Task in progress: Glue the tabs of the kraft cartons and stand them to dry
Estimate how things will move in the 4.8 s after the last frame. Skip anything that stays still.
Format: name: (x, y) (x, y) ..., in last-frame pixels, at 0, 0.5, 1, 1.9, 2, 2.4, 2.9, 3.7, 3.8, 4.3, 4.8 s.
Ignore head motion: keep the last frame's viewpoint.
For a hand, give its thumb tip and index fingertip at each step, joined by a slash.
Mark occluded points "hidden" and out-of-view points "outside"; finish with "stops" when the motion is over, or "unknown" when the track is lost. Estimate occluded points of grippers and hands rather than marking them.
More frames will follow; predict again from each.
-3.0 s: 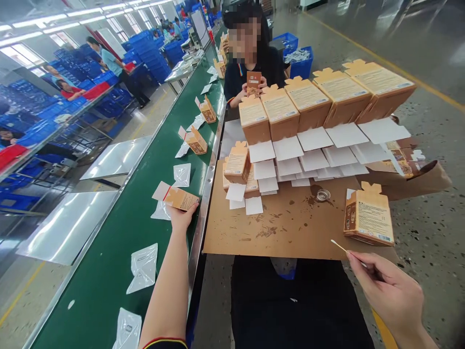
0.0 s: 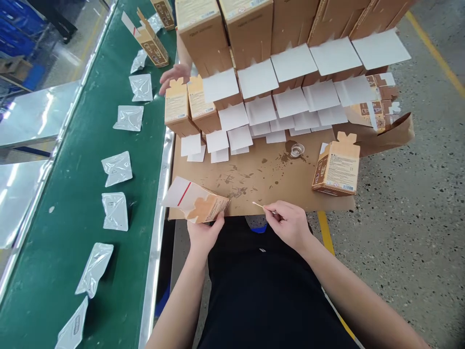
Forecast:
cotton swab: (260, 207) (259, 207) (258, 206) (269, 193) (273, 193) (282, 194) (299, 177) (273, 177) (246, 202) (258, 201) (265, 204)
kraft carton: (203, 206) (189, 198) (159, 198) (106, 200) (106, 197) (106, 139) stops
kraft carton: (179, 110) (179, 110) (179, 110) (179, 110) (179, 110) (179, 110) (134, 126) (209, 183) (208, 182) (216, 192) (183, 186)
left hand: (222, 212)/(213, 206) (206, 205)/(196, 200) unknown
right hand: (266, 207)/(264, 217) (265, 208)/(263, 219) (264, 207)/(261, 216) (277, 196)/(273, 203) (280, 196)/(277, 204) (291, 197)/(285, 204) (310, 179)/(304, 186) (279, 178)/(275, 185) (249, 202)/(248, 211) (263, 202)/(259, 210) (272, 205)/(268, 214)

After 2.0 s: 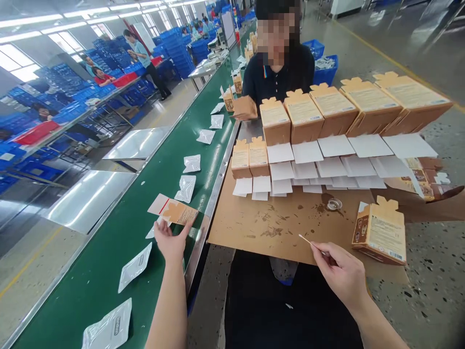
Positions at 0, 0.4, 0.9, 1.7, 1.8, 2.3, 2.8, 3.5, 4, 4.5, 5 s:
cotton swab: (307, 241) (318, 244) (336, 231) (307, 224) (275, 244) (288, 245) (297, 251) (297, 248) (323, 251) (335, 242) (333, 202)
kraft carton: (178, 213) (233, 115) stops
kraft carton: (240, 160) (240, 160) (212, 168) (250, 218) (251, 217) (256, 227) (234, 217) (178, 211) (218, 140) stops
kraft carton: hidden hidden hidden hidden hidden hidden hidden hidden (236, 155) (236, 182) (236, 218)
left hand: (189, 223)/(161, 222) (218, 158)/(217, 162) (209, 170)/(212, 169) (256, 225)/(243, 213) (256, 225)/(242, 213) (262, 237)/(241, 220) (238, 220)/(213, 210) (193, 212)/(172, 208) (182, 210)/(154, 213) unknown
right hand: (315, 246)/(311, 254) (328, 250)/(321, 256) (349, 235)/(341, 241) (314, 227)/(309, 232) (279, 245)/(277, 254) (294, 249)/(289, 256) (305, 255)/(299, 263) (304, 252)/(302, 259) (330, 257)/(326, 262) (347, 248)/(340, 251) (330, 201)/(340, 213)

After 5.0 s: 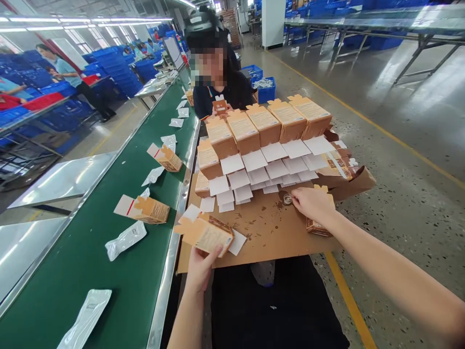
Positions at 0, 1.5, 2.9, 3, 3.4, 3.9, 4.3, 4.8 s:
cotton swab: (291, 197) (264, 246) (298, 230) (299, 220) (292, 198) (249, 243) (239, 249) (259, 251)
kraft carton: (207, 236) (225, 234) (137, 236) stops
kraft carton: hidden hidden (193, 177) (196, 188) (206, 235) (212, 237) (212, 238) (214, 242)
left hand: (218, 244)/(208, 231) (236, 244)/(223, 236) (197, 182)/(192, 182) unknown
right hand: (288, 196)/(297, 205) (270, 247)/(267, 256) (305, 234)/(301, 238) (307, 224)/(303, 228) (289, 197)/(296, 205) (257, 243)/(255, 250) (242, 250)/(244, 261) (265, 252)/(262, 263)

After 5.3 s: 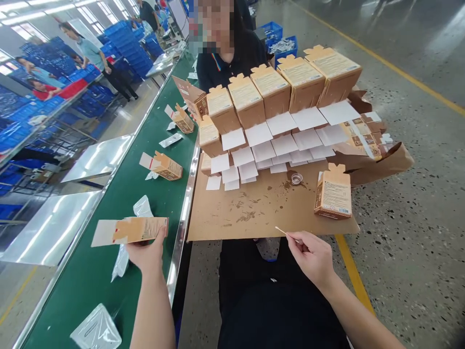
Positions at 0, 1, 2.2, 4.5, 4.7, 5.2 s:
cotton swab: (282, 232) (299, 219) (247, 227) (292, 221) (291, 224) (254, 227)
kraft carton: (139, 230) (160, 120) stops
kraft carton: hidden (194, 145) (213, 203) (158, 175) stops
kraft carton: hidden hidden hidden (185, 155) (180, 188) (221, 210)
left hand: (168, 224)/(140, 228) (199, 152)/(202, 158) (233, 214)/(219, 206) (189, 166)/(194, 166) (198, 196)/(197, 189) (240, 218)/(221, 208)
right hand: (289, 234)/(285, 241) (309, 223)/(304, 228) (251, 227)/(252, 236) (300, 225)/(296, 230) (296, 228)/(294, 234) (257, 228)/(258, 238)

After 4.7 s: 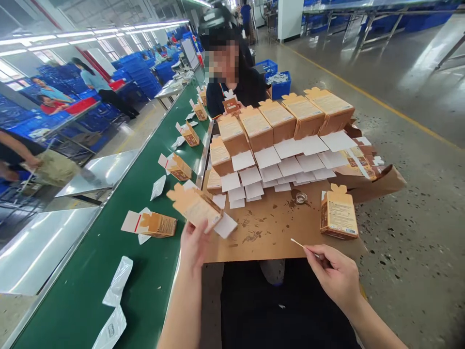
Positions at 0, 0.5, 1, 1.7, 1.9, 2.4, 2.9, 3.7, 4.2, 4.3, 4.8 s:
cotton swab: (299, 244) (259, 247) (282, 249) (294, 254) (292, 253) (308, 240) (309, 202) (281, 225) (263, 243) (271, 244) (278, 256)
kraft carton: (196, 207) (234, 229) (247, 234) (172, 243) (156, 245) (186, 157) stops
kraft carton: hidden hidden hidden hidden hidden (212, 170) (198, 179) (225, 229) (231, 233) (235, 235) (242, 238)
left hand: (205, 213)/(202, 205) (246, 237)/(225, 225) (251, 244)/(232, 235) unknown
right hand: (304, 248)/(301, 254) (261, 247)/(263, 258) (288, 251)/(286, 264) (300, 258)/(298, 268) (298, 256)/(297, 265) (316, 246)/(315, 253) (316, 206)/(317, 214) (287, 228)/(282, 233) (271, 246)/(268, 255) (277, 247)/(274, 255) (286, 258)/(282, 270)

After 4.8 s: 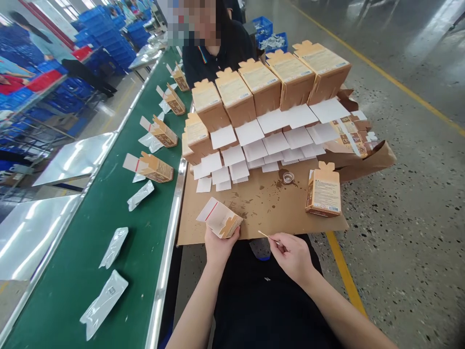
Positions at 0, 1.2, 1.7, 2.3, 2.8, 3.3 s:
cotton swab: (264, 235) (300, 222) (294, 218) (281, 220) (251, 225) (247, 221)
kraft carton: (222, 220) (134, 180) stops
kraft carton: hidden (195, 149) (193, 149) (189, 159) (208, 209) (214, 212)
left hand: (240, 226)/(225, 221) (157, 216)/(138, 220) (185, 157)/(188, 161) (190, 164)/(191, 167) (223, 217)/(212, 210) (231, 219)/(216, 210)
right hand: (272, 236)/(269, 246) (304, 227)/(303, 230) (301, 224)/(296, 228) (290, 225)/(286, 230) (257, 227)/(255, 235) (253, 224)/(254, 234)

